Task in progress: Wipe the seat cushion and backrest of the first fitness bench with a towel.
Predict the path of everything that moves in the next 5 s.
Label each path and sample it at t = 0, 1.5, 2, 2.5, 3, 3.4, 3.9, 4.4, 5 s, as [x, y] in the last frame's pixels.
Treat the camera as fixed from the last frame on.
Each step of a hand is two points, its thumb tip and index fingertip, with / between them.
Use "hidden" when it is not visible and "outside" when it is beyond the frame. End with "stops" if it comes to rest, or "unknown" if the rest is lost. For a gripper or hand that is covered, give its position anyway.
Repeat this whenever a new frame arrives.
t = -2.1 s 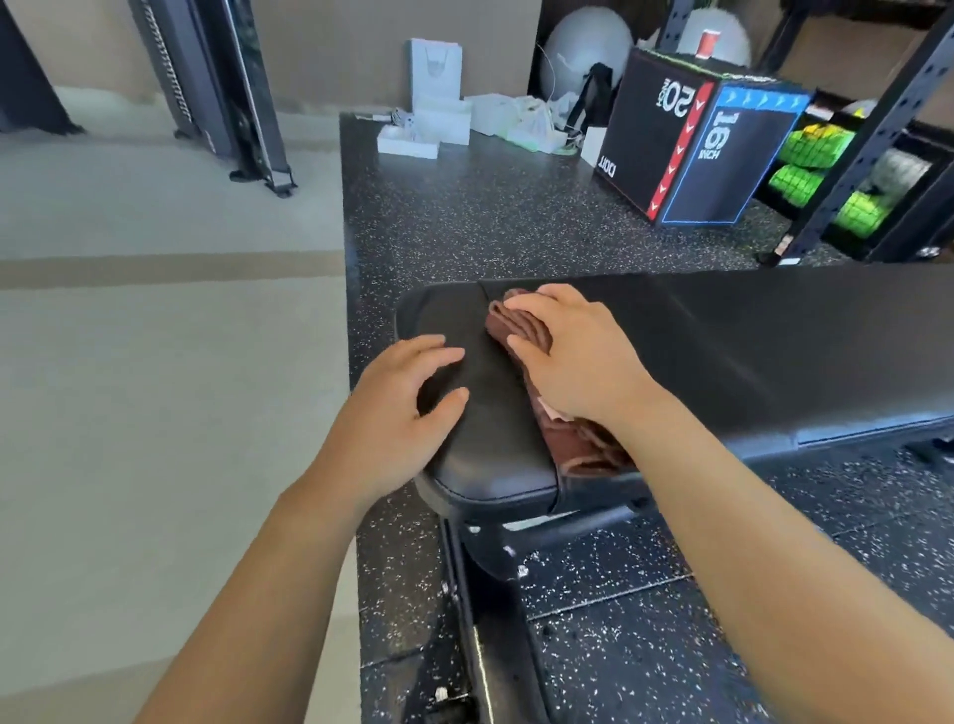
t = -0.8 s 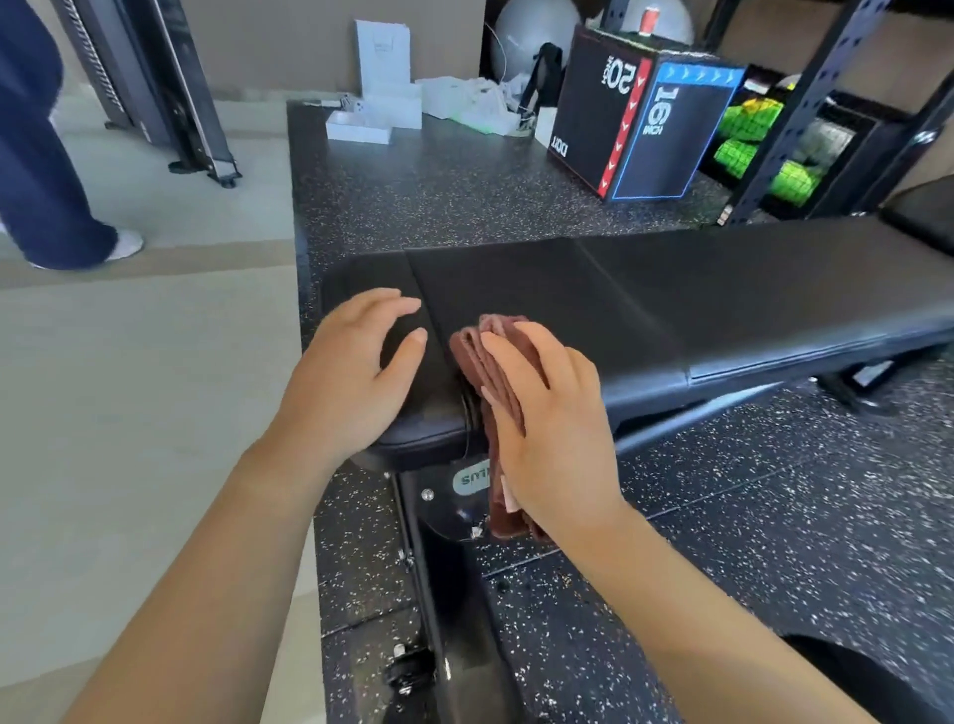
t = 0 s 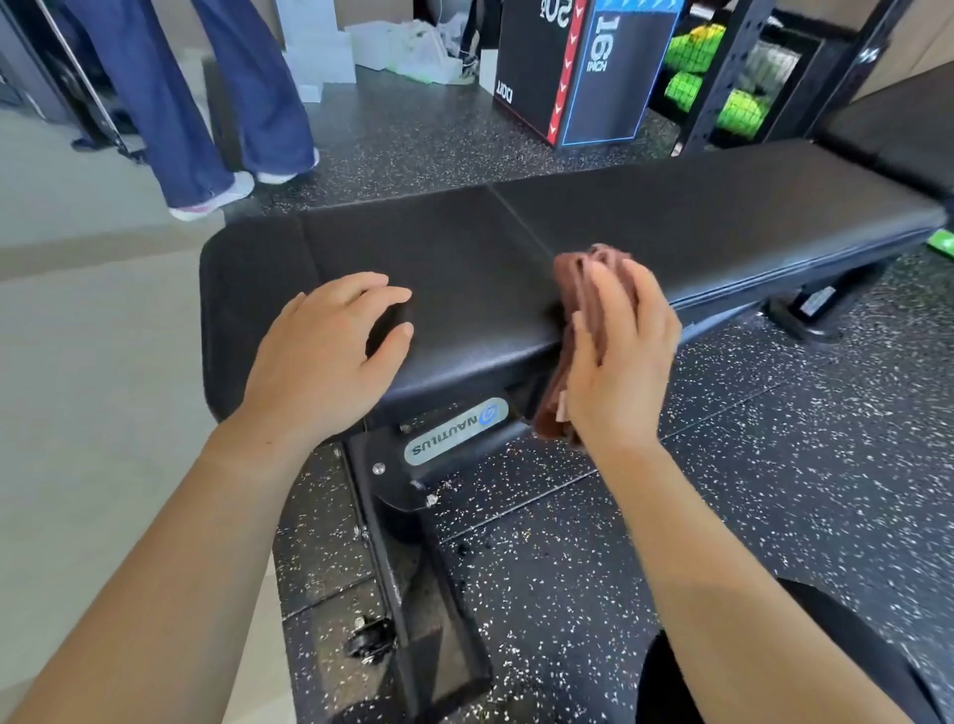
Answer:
brown folded towel: [578, 336] [455, 237] [457, 235] [374, 213] [330, 232] [343, 234] [518, 201] [560, 193] [590, 187]
left hand: [403, 321]/[407, 289] [377, 267]/[377, 245] [378, 276]/[377, 257] [311, 241]/[283, 230] [312, 242]/[268, 236] [310, 247]/[268, 250] [426, 200]/[410, 221] [493, 170]/[480, 203] [504, 182]/[495, 207]
right hand: [587, 313]/[595, 265] [436, 210]/[431, 183] [451, 222]/[440, 197] [367, 203]/[353, 181] [269, 204]/[261, 210] [287, 202]/[282, 212] [487, 174]/[482, 178] [544, 170]/[537, 167] [565, 166]/[556, 169]

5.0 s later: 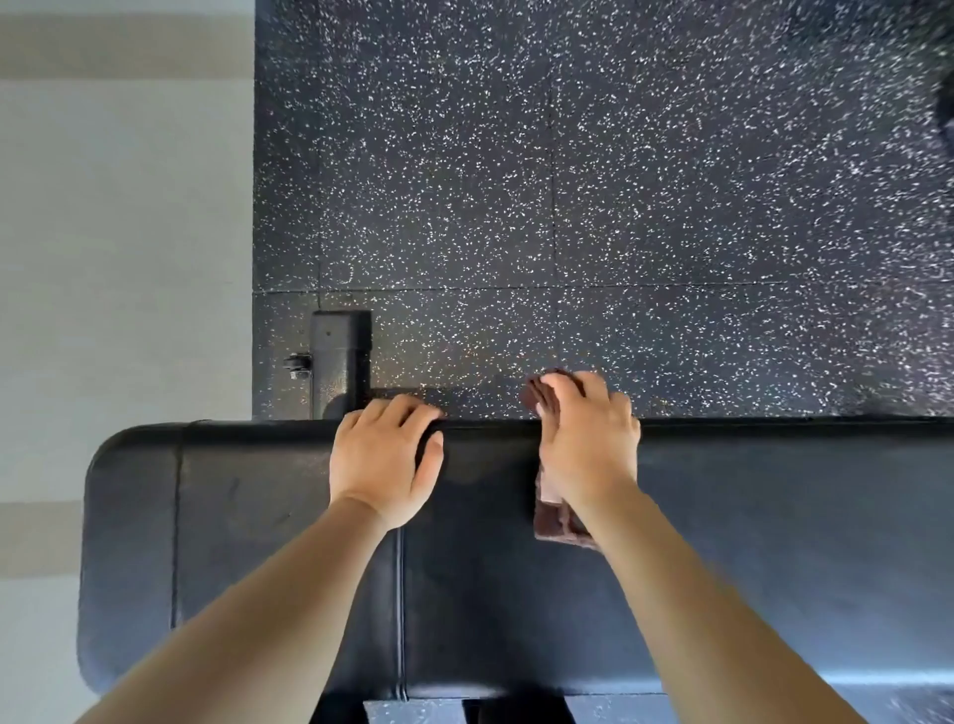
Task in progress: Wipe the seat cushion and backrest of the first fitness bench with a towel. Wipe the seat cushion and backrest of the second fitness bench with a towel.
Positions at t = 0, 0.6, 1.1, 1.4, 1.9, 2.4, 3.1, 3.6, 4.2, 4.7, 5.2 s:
brown folded towel: [550, 460] [592, 460] [764, 463] [770, 463] [942, 468] [946, 458] outside outside outside outside hidden
left hand: [433, 434]/[430, 426] [433, 432]/[429, 426] [618, 431]/[595, 421] [684, 430]/[656, 423] [862, 433]/[804, 421] [849, 427]/[802, 422] outside outside outside outside unknown
right hand: [546, 402]/[550, 373] [592, 410]/[592, 379] [769, 401]/[764, 373] [758, 401]/[747, 377] outside/[949, 376] [951, 424]/[948, 378] outside outside outside outside unknown

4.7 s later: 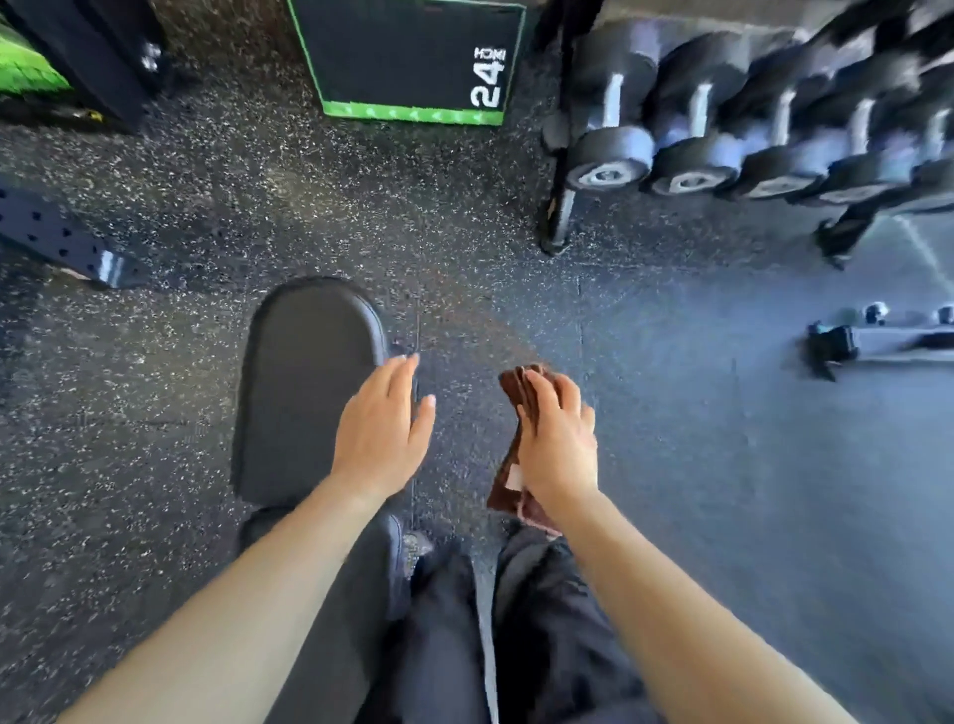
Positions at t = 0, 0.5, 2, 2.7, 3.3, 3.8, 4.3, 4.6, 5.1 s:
brown folded towel: [520, 448] outside outside outside outside outside outside outside outside
left hand: [428, 395]/[413, 356] outside outside outside outside outside outside outside outside
right hand: [531, 413]/[532, 370] outside outside outside outside outside outside outside outside

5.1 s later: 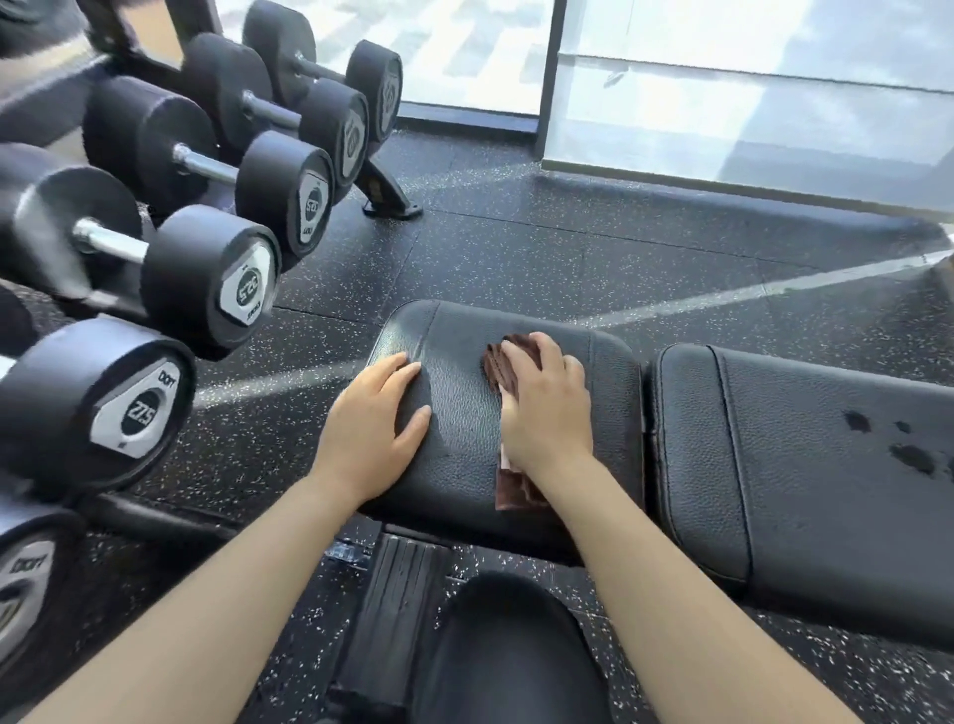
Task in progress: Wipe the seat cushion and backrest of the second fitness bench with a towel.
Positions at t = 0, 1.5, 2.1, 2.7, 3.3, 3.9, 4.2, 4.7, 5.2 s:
brown folded towel: [511, 421] [466, 420] [423, 372] [353, 455] [515, 532] [582, 542] [635, 510] [676, 490] [667, 442]
left hand: [424, 408]/[416, 364] [371, 445]/[386, 392] [335, 468]/[347, 401] [300, 425]/[314, 381] [430, 456]/[451, 423] [472, 450]/[487, 414] [550, 441]/[539, 387] [594, 451]/[571, 389] [599, 448]/[573, 386]
right hand: [510, 388]/[510, 339] [447, 368]/[455, 334] [398, 326]/[405, 298] [341, 409]/[345, 376] [527, 522]/[536, 473] [606, 518]/[622, 480] [650, 481]/[661, 433] [662, 437]/[678, 392] [662, 395]/[664, 357]

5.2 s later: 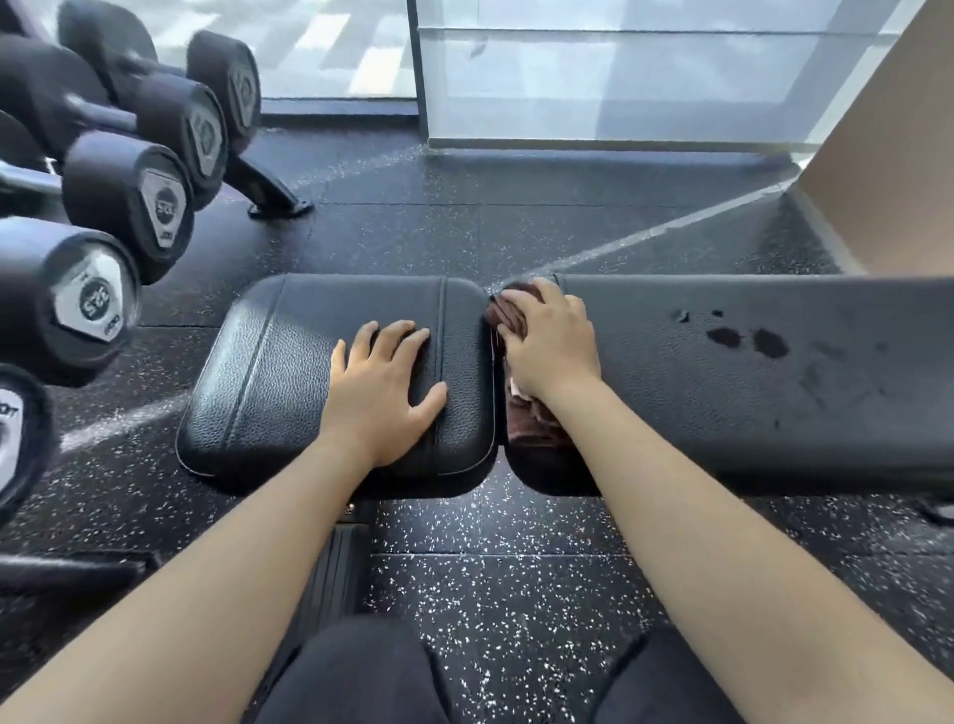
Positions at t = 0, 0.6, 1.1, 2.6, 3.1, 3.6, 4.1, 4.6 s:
brown folded towel: [520, 369] [537, 341] [553, 391] [621, 362] [703, 419] [701, 435] [689, 457] [828, 465]
left hand: [447, 382]/[424, 332] [482, 353]/[466, 316] [478, 354]/[466, 320] [580, 374]/[553, 341] [581, 377]/[553, 340] [582, 369]/[558, 335] [575, 373]/[557, 341] [709, 403]/[690, 367]
right hand: [505, 325]/[506, 290] [530, 289]/[536, 263] [552, 335]/[556, 304] [607, 317]/[601, 284] [687, 375]/[683, 336] [682, 394]/[668, 354] [681, 471]/[669, 429] [827, 456]/[833, 414]

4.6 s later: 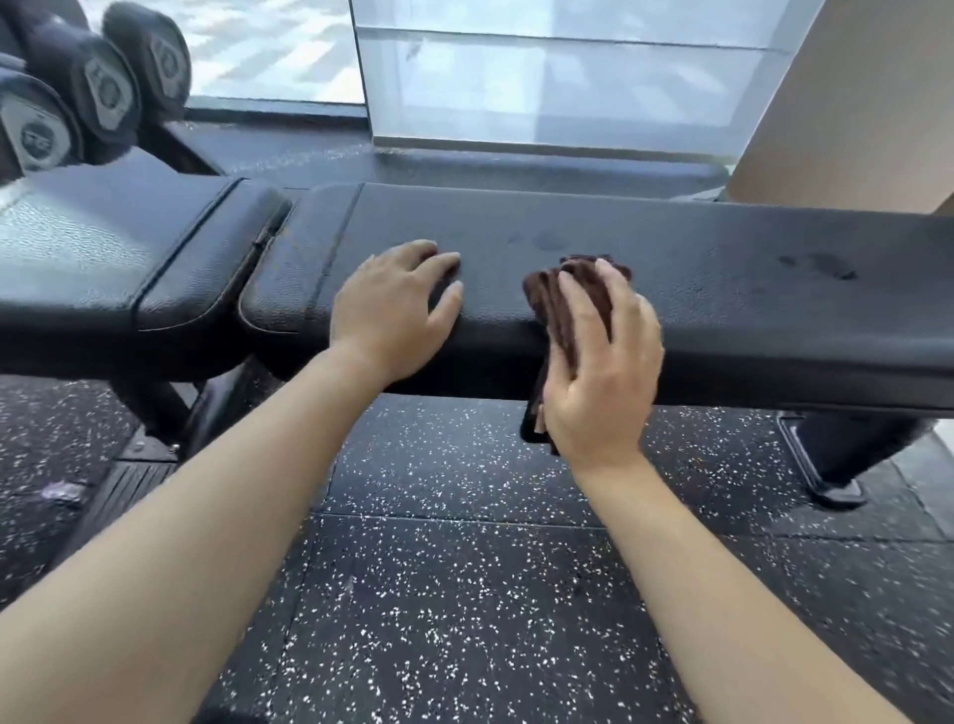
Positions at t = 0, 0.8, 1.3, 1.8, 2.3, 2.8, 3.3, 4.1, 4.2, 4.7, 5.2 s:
brown folded towel: [560, 336] [571, 322] [541, 309] [497, 235] [649, 304] [617, 247] [736, 325] [736, 303] [716, 279] [837, 310] [802, 304]
left hand: [457, 280]/[455, 252] [467, 271]/[456, 235] [458, 259]/[440, 219] [462, 255]/[439, 214] [523, 262]/[484, 223] [553, 257]/[506, 225] [551, 256]/[504, 227] [555, 259]/[517, 230] [554, 260]/[516, 231] [712, 275]/[674, 241] [714, 276]/[675, 242]
right hand: [558, 326]/[560, 275] [560, 259]/[557, 224] [519, 264]/[512, 228] [473, 187]/[466, 167] [645, 252]/[642, 215] [611, 202]/[595, 176] [727, 285]/[708, 242] [736, 248]/[726, 220] [718, 220]/[709, 198] [845, 248]/[831, 224] [795, 247]/[778, 217]

